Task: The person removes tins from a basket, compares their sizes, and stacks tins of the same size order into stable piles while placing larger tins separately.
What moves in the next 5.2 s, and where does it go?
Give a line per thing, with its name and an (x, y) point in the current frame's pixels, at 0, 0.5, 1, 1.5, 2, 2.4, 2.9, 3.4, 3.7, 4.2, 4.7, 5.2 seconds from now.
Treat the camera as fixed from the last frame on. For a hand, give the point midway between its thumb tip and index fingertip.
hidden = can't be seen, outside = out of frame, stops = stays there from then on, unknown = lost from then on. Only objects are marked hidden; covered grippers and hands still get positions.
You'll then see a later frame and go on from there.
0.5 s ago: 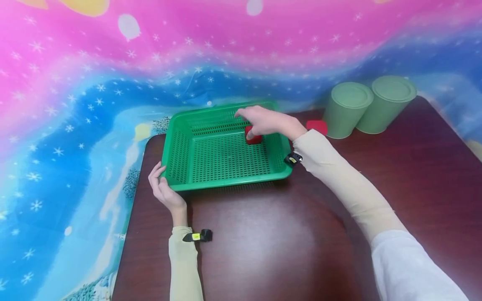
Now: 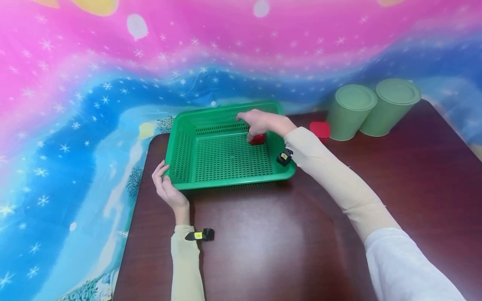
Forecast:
small red square tin: (257, 137) (256, 136) (263, 169) (265, 170) (242, 147) (258, 130) (288, 128) (313, 125) (315, 124) (320, 125) (321, 129) (322, 131)
right hand: (242, 130) (248, 129) (244, 161) (258, 174) (239, 145) (261, 123) (293, 121) (322, 118) (324, 118) (329, 120) (328, 125) (328, 125)

